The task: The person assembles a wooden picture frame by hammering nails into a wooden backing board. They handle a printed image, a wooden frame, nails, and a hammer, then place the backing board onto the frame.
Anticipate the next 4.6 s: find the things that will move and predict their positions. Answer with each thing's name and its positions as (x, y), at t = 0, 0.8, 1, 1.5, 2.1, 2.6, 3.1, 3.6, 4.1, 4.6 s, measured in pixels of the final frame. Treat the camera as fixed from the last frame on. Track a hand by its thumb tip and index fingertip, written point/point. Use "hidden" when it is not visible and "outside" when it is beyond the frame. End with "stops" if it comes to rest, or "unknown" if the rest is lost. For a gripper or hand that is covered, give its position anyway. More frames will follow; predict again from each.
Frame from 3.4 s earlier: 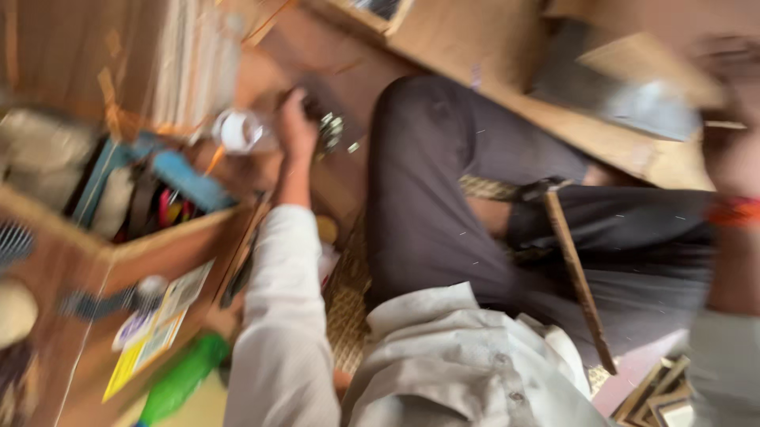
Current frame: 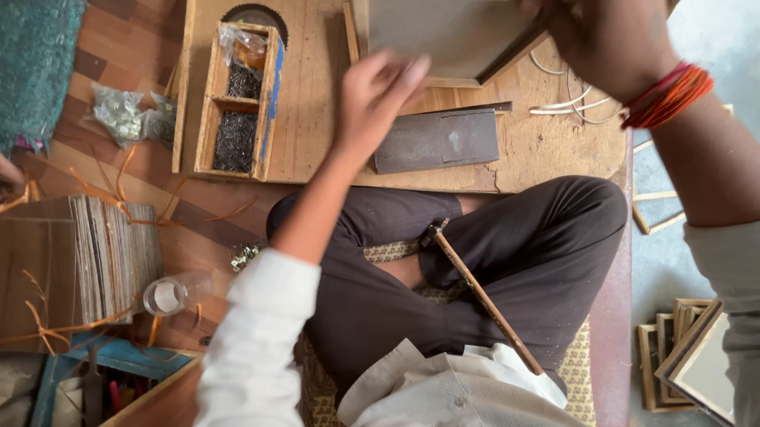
wooden-handled hammer: (481, 294) (481, 294) (475, 288) (490, 186) (476, 160) (463, 165) (485, 172) (479, 278) (484, 300) (484, 300)
picture frame with brown backing board: hidden (419, 105) (419, 112) (431, 116) (423, 120) (423, 115) (419, 123) (408, 114) (483, 98) outside
left hand: (412, 67)/(411, 74) (244, 136)/(240, 135) (240, 119)/(239, 120) (426, 132)/(421, 128) (427, 138)/(421, 138) (408, 140)/(418, 105) (410, 140)/(415, 97) (382, 138)/(351, 127) (478, 167)/(473, 144) (385, 161)/(382, 156)

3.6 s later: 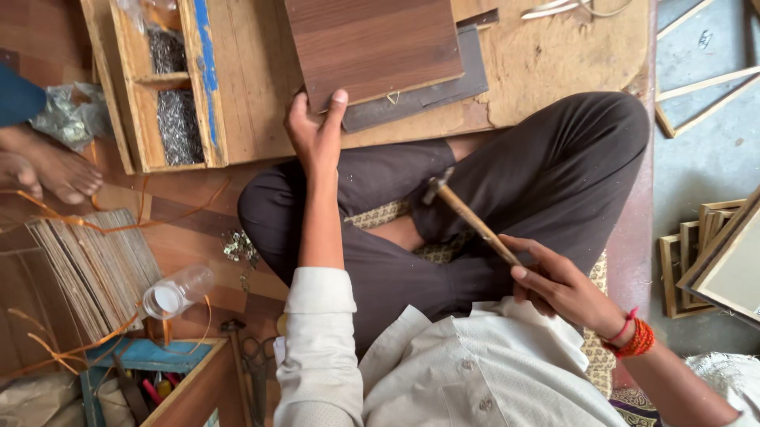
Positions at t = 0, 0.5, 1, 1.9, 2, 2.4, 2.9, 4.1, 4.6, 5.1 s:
wooden-handled hammer: (481, 228) (489, 250) (489, 250) (489, 250) (489, 250) (489, 250) (489, 250) (489, 250) (470, 146) (466, 87)
picture frame with brown backing board: (374, 45) (458, 7) outside (742, 247) stops
empty wooden frame: (707, 53) (707, 53) (707, 53) (755, 24) outside outside (658, 24) outside (316, 15) (314, 25)
left hand: (345, 86)/(308, 77) (456, 115)/(447, 83) (350, 118)/(347, 110) (309, 138)/(305, 136) (316, 136)/(310, 130) (426, 117)/(419, 92) (383, 108)/(396, 79) (229, 86)/(224, 78) (259, 78)/(241, 62) (254, 87)/(232, 68)
right hand: (513, 264)/(505, 233) (511, 92)/(529, 64) outside (687, 88)/(699, 82) outside outside outside (460, 184)/(455, 143) (494, 208)/(492, 156) (494, 150)/(488, 112)

